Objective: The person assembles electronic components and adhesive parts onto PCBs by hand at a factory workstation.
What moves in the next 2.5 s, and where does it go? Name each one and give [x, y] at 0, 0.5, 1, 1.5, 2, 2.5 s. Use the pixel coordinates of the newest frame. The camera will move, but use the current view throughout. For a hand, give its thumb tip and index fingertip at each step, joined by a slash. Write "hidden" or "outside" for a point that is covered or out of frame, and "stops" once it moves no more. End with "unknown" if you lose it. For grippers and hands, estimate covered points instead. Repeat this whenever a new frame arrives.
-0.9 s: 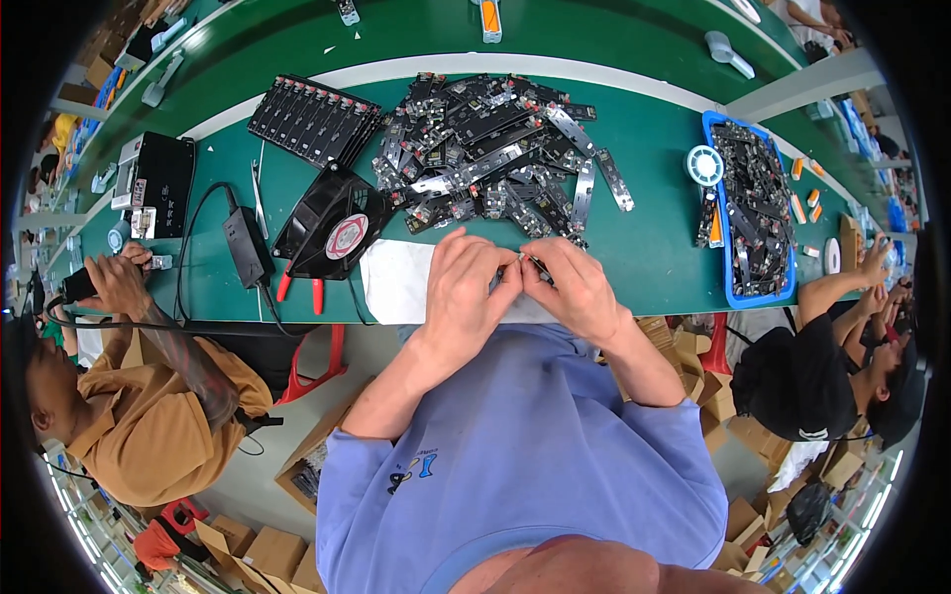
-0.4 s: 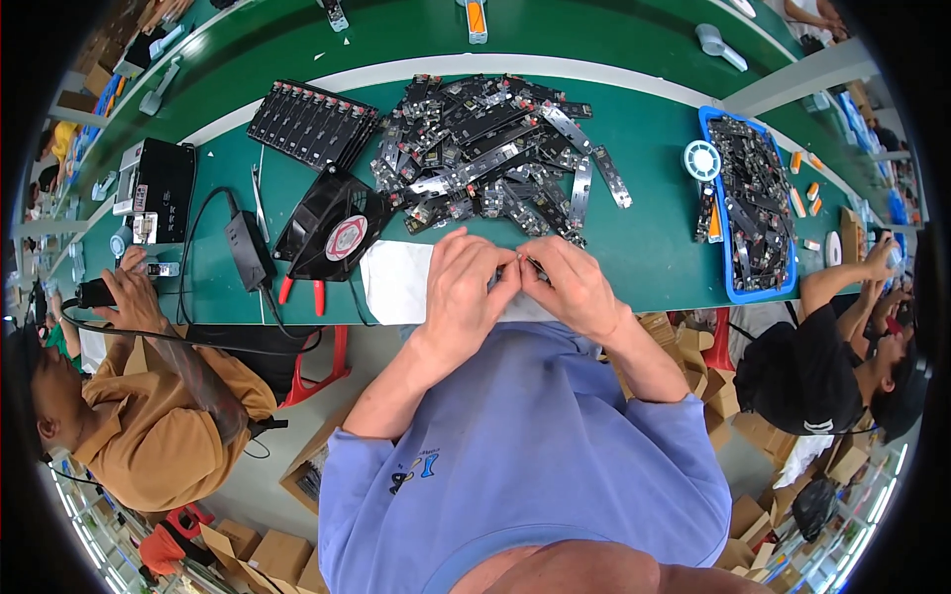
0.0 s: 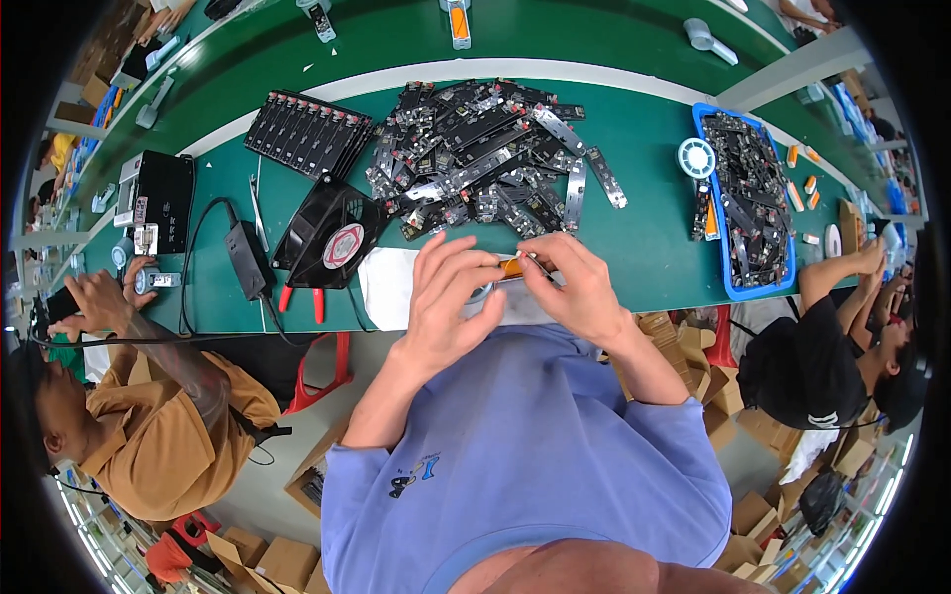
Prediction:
small black circuit board: [545, 269] [540, 269] [536, 276] [542, 290] [540, 289] [526, 283]
right hand: [524, 265]/[524, 247] [533, 274]/[526, 251] [524, 285]/[520, 262] [524, 285]/[521, 262] [526, 279]/[519, 257] [516, 279]/[517, 260]

